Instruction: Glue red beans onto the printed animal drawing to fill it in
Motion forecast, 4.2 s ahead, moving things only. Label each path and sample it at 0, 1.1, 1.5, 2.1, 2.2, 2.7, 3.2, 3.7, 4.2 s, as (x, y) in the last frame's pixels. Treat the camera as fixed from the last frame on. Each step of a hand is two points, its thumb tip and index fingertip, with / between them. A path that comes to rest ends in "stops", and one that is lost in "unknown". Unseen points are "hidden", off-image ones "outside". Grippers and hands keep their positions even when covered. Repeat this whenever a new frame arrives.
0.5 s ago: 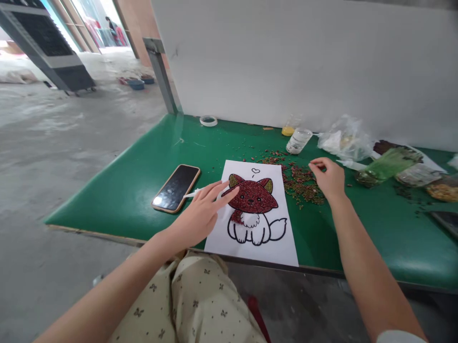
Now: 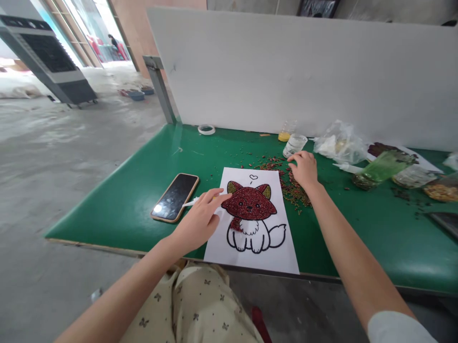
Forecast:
pinch of red beans: hidden (283, 173) (283, 174) (230, 230) (229, 231) (233, 217) (245, 210) (247, 211) (252, 209)
left hand: (211, 213)/(232, 197) (210, 217)/(229, 211) (210, 217)/(229, 213) (211, 219)/(227, 215) (211, 219)/(227, 215) (223, 229)/(227, 229) (233, 231)/(233, 235) stops
right hand: (292, 165)/(287, 164) (284, 173)/(283, 174) (286, 172)/(284, 175) (231, 230)/(232, 234) (232, 229)/(233, 234) (237, 215)/(235, 219) (247, 210)/(247, 213) (251, 211)/(250, 213) (255, 208)/(254, 210)

